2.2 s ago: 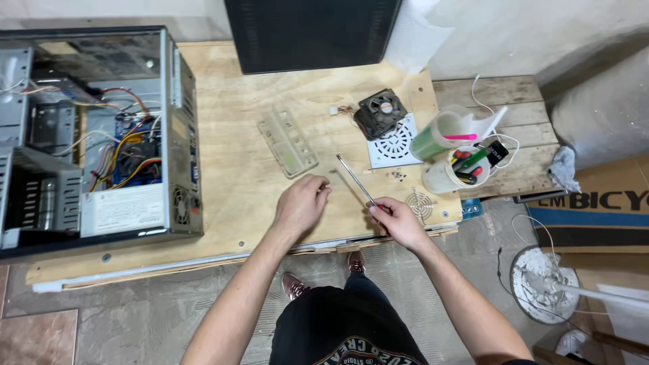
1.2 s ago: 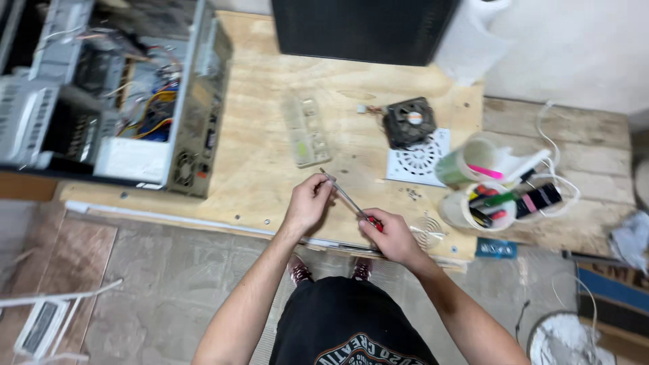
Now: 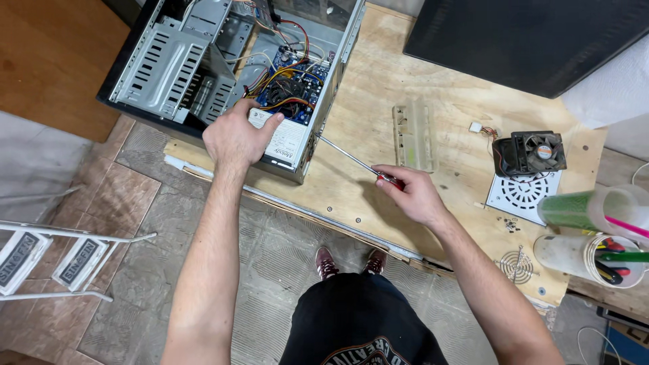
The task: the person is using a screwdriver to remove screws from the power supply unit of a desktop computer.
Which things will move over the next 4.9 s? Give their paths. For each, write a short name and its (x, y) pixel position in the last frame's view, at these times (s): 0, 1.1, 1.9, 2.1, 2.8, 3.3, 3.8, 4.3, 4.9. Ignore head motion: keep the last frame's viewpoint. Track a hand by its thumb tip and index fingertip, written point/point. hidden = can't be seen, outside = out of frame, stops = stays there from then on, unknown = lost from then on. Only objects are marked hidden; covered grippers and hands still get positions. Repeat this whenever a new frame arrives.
red-handled screwdriver: (365, 165) (367, 158) (365, 148) (377, 146) stops
right hand: (378, 181)/(373, 166) (383, 174)/(378, 160) (406, 149)/(399, 143) (397, 164)/(401, 145) (405, 148)/(402, 146) (408, 148)/(405, 146) (406, 149)/(402, 148) (406, 148)/(401, 148) (396, 163)/(400, 145)

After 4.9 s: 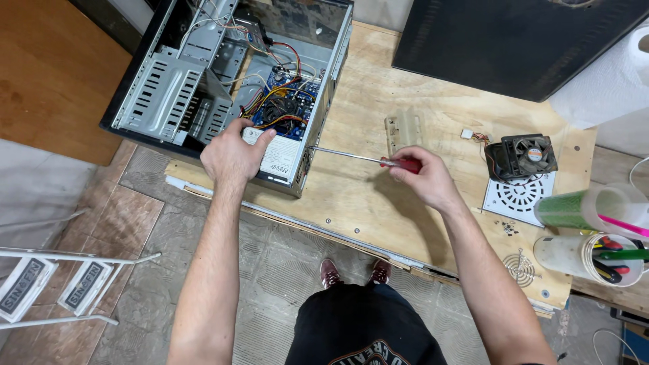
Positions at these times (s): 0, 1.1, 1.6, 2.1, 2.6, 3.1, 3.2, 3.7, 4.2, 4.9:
red-handled screwdriver: (369, 158) (370, 154) (369, 157) (356, 175) hidden hidden hidden hidden hidden hidden
left hand: (274, 132)/(250, 127) (274, 132)/(250, 127) (274, 132)/(250, 127) (272, 132)/(249, 128) (269, 130)/(249, 128) (259, 127)/(249, 130) stops
right hand: (389, 172)/(392, 155) (396, 162)/(394, 153) (395, 173)/(394, 156) (355, 190)/(364, 183) (306, 150)/(310, 141) (314, 152)/(313, 146) stops

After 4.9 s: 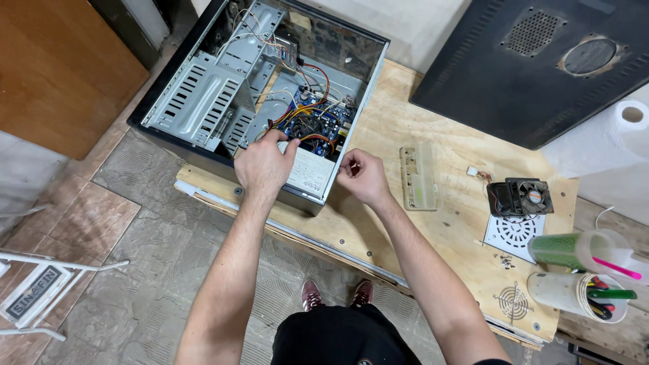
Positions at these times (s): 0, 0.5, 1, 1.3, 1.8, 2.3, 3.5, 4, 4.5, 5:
red-handled screwdriver: hidden hidden (381, 203) (381, 203) (381, 203) hidden (379, 206) (405, 190) (393, 194) (394, 192)
left hand: (296, 144)/(284, 142) (306, 153)/(285, 141) (300, 215)/(311, 151) (297, 208)/(310, 148) stops
right hand: (340, 172)/(342, 167) (344, 177)/(340, 178) (326, 179)/(332, 177) (329, 179)/(333, 175) (349, 170)/(349, 167) (337, 179)/(341, 170) (387, 226)/(397, 221) (440, 211)/(436, 207) (438, 199)/(433, 202) (439, 195)/(435, 199)

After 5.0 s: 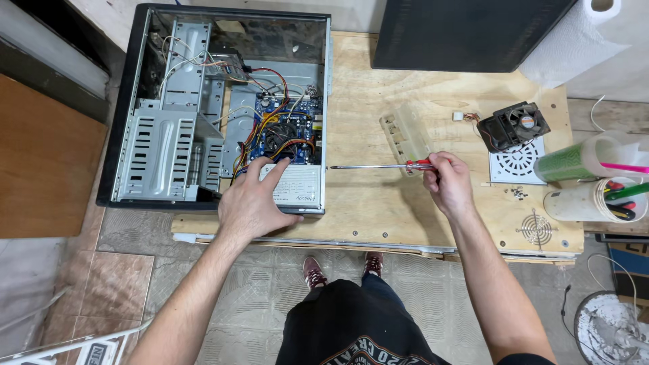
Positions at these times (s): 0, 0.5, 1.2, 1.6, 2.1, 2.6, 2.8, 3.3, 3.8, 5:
right hand: (431, 154)/(428, 159) (428, 154)/(426, 159) (421, 154)/(418, 146) (424, 135)/(418, 150) (424, 139)/(418, 139) (428, 136)/(414, 139) (420, 150)/(413, 149) (414, 163)/(408, 151) (410, 172)/(407, 156) (409, 160)/(405, 164)

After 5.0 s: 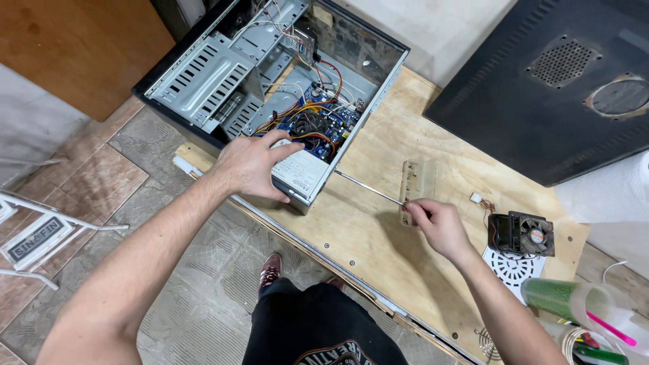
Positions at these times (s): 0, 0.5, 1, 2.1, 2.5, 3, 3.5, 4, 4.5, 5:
red-handled screwdriver: (383, 195) (380, 201) (381, 197) (386, 194) (385, 190) (386, 192) (389, 193) (398, 198) (360, 201) (360, 198)
right hand: (410, 205)/(405, 208) (412, 203)/(400, 225) (405, 207)/(399, 215) (405, 209)/(406, 197) (431, 179)/(414, 194) (433, 193)/(416, 202) (411, 214)/(416, 203) (415, 215)/(417, 204) (350, 195)/(356, 181) (334, 174)/(342, 178)

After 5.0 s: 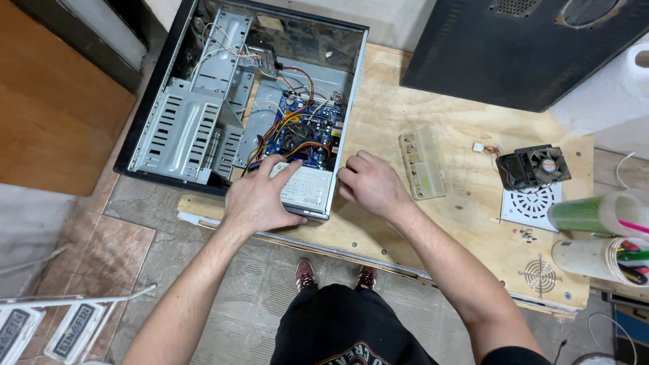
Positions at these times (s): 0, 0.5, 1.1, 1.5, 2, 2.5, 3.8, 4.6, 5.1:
red-handled screwdriver: (372, 191) (372, 189) (380, 197) (385, 202) (383, 196) (378, 197) (378, 197) (376, 199) (402, 211)
small metal screw: (350, 172) (363, 169) (409, 195) (436, 210) (466, 227) hidden hidden (483, 234) (483, 234)
left hand: (304, 226)/(299, 165) (302, 224)/(300, 165) (308, 228)/(302, 162) (341, 239)/(339, 189) (413, 216)/(412, 209) (427, 194)/(425, 182) (419, 191)/(417, 175) (356, 202)/(354, 197) (358, 193)/(357, 186)
right hand: (340, 179)/(349, 180) (365, 175)/(372, 175) (393, 204)/(398, 203) (420, 227)/(423, 224) (464, 232)/(469, 229) (478, 215)/(479, 214) (439, 170)/(438, 172) (392, 222)/(395, 206) (427, 227)/(425, 218)

